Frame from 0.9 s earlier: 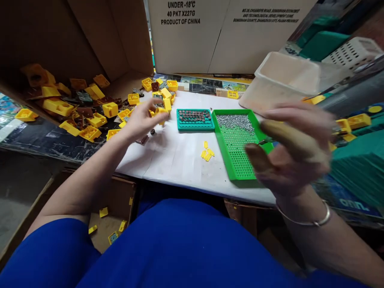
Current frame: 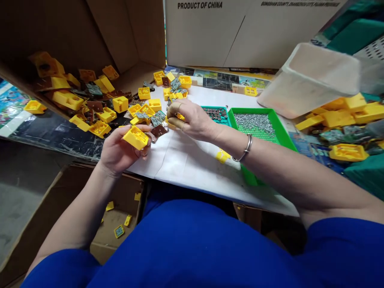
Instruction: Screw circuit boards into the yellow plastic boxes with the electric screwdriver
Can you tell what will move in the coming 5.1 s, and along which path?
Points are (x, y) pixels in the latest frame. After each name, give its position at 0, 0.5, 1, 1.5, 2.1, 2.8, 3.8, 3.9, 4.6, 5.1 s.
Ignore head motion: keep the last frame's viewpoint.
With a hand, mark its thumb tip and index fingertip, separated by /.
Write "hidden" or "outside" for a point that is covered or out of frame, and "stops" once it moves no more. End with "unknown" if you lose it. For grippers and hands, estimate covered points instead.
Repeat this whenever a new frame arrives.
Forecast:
yellow plastic box: (136, 138) (145, 141) (169, 169) (166, 160) (177, 178) (184, 174) (202, 166) (204, 169) (203, 157) (206, 166)
small circuit board with wired buzzer: (159, 130) (163, 137) (179, 151) (177, 153) (184, 164) (186, 159) (212, 150) (217, 159) (211, 163) (211, 172)
left hand: (133, 125)/(150, 130) (140, 133)/(150, 131) (173, 168)/(174, 159) (168, 156)/(169, 151) (176, 171)/(177, 164) (187, 175)/(186, 165) (211, 171)/(202, 157) (210, 175)/(203, 160) (206, 157)/(202, 147) (211, 170)/(213, 158)
right hand: (169, 121)/(169, 122) (174, 133)/(169, 133) (192, 157)/(187, 151) (192, 160)/(185, 154) (206, 168)/(199, 167) (201, 162)/(200, 165) (217, 166)/(210, 156) (216, 166)/(208, 156) (210, 176)/(205, 172) (211, 169)/(206, 165)

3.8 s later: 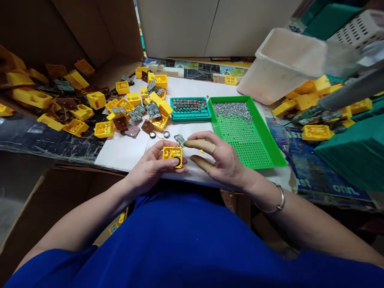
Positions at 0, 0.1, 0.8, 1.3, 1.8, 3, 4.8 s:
gray electric screwdriver: (354, 90) (354, 90) (354, 90) (354, 90) (354, 90) outside hidden
yellow plastic box: (173, 157) (174, 159) (176, 148) (180, 156) (181, 156) (195, 157) (211, 158)
small circuit board with wired buzzer: (180, 140) (185, 148) (179, 152) (182, 161) (181, 157) (198, 156) (214, 157)
left hand: (183, 160)/(177, 148) (181, 164)/(178, 151) (179, 147)/(178, 138) (185, 160)/(188, 148) (178, 156)/(188, 148) (195, 158)/(200, 148) (213, 159)/(217, 151)
right hand: (191, 156)/(183, 147) (191, 156)/(182, 147) (183, 165)/(179, 162) (186, 159)/(181, 156) (185, 156)/(182, 153) outside/(356, 90) unknown

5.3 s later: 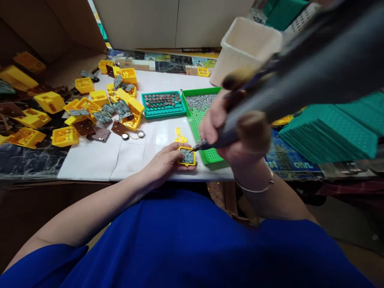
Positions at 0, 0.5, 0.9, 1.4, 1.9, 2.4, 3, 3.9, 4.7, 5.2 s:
gray electric screwdriver: (294, 80) (327, 34) stops
yellow plastic box: (187, 157) (153, 151) (151, 154) (147, 151) (154, 152) (149, 154) (149, 152) (147, 160) (164, 161) (167, 165)
small yellow battery cover: hidden hidden hidden hidden hidden hidden hidden (171, 145) (167, 157) hidden
left hand: (187, 158)/(191, 148) (157, 143)/(158, 149) (149, 148)/(154, 146) (159, 159)/(148, 140) (156, 152)/(153, 143) (151, 147)/(149, 144) (160, 160)/(152, 144) (149, 155)/(151, 150) (169, 163)/(168, 153) (171, 170)/(171, 160)
right hand: (239, 98)/(226, 101) (184, 107)/(176, 107) (172, 102)/(170, 107) (145, 148)/(148, 145) (156, 140)/(160, 139) (177, 94)/(175, 101) (152, 150)/(156, 149) (173, 147)/(171, 148) (167, 159)/(169, 152) (164, 163)/(167, 158)

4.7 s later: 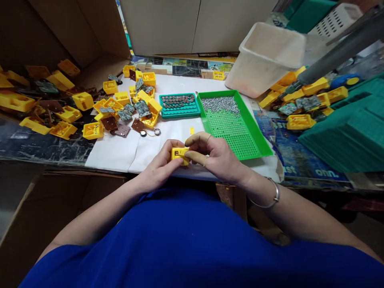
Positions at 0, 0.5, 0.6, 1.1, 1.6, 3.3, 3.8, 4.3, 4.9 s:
gray electric screwdriver: (339, 54) (339, 54) (339, 54) outside (355, 53) (292, 64) (290, 73) (287, 81) (287, 81)
yellow plastic box: (180, 156) (182, 161) (182, 159) (194, 154) (194, 153) (193, 153) (170, 176) hidden hidden
yellow plastic box: (150, 121) (150, 121) (150, 121) (150, 121) (150, 121) (150, 121) (150, 121) (150, 121) (138, 115)
left hand: (186, 158)/(184, 149) (187, 165)/(187, 156) (189, 164)/(188, 155) (205, 150)/(200, 150) (206, 148)/(201, 150) (199, 151)/(199, 146) (176, 173)/(177, 169) (136, 133)/(146, 134) (132, 110)/(139, 111)
right hand: (184, 155)/(185, 148) (179, 159)/(182, 155) (179, 157)/(184, 153) (305, 103)/(308, 90) (265, 86)/(253, 85) (226, 108)/(220, 122) unknown

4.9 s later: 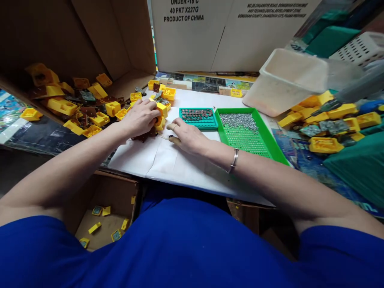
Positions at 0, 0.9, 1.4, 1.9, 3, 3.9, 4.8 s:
yellow plastic box: (160, 123) (175, 139) (169, 151) (170, 158) (189, 164) (188, 166) (192, 158)
small circuit board with wired buzzer: hidden (177, 150) (181, 156) (183, 158) (196, 152) (206, 153) (192, 170)
left hand: (155, 118)/(160, 119) (168, 138)/(181, 139) (169, 160)/(174, 145) (167, 165)/(172, 154) (195, 179)/(191, 160) (187, 168)/(191, 158) (199, 162)/(194, 150)
right hand: (171, 139)/(168, 134) (197, 163)/(194, 166) (197, 164)/(198, 163) (193, 160)/(196, 161) (195, 171)/(193, 170) (207, 163)/(192, 159) (203, 178)/(189, 173)

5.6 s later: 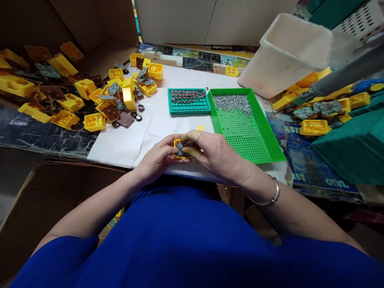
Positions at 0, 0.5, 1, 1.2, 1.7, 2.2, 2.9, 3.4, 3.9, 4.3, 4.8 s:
gray electric screwdriver: (345, 76) (345, 76) outside outside outside outside (377, 68) outside outside stops
yellow plastic box: (181, 149) (182, 148) (197, 151) (211, 154) (210, 153) (211, 153) (211, 154) (211, 154) (179, 139) (173, 144) (177, 143)
small circuit board with wired buzzer: (181, 149) (182, 148) (197, 151) (211, 154) (210, 153) (211, 153) (211, 154) (211, 154) hidden hidden hidden
left hand: (181, 151)/(188, 140) (184, 149)/(189, 137) (199, 150)/(203, 143) (211, 153)/(213, 146) (212, 151)/(214, 145) (213, 152)/(214, 145) (213, 153)/(218, 146) (215, 153)/(216, 147) (186, 137)/(185, 136) (175, 140)/(178, 135) (184, 152)/(177, 134)
right hand: (183, 147)/(180, 144) (181, 145)/(180, 148) outside/(366, 72) (337, 83)/(348, 79) (317, 81)/(290, 82) (314, 82)/(290, 82) (270, 103)/(253, 115) (325, 82)/(270, 108) unknown

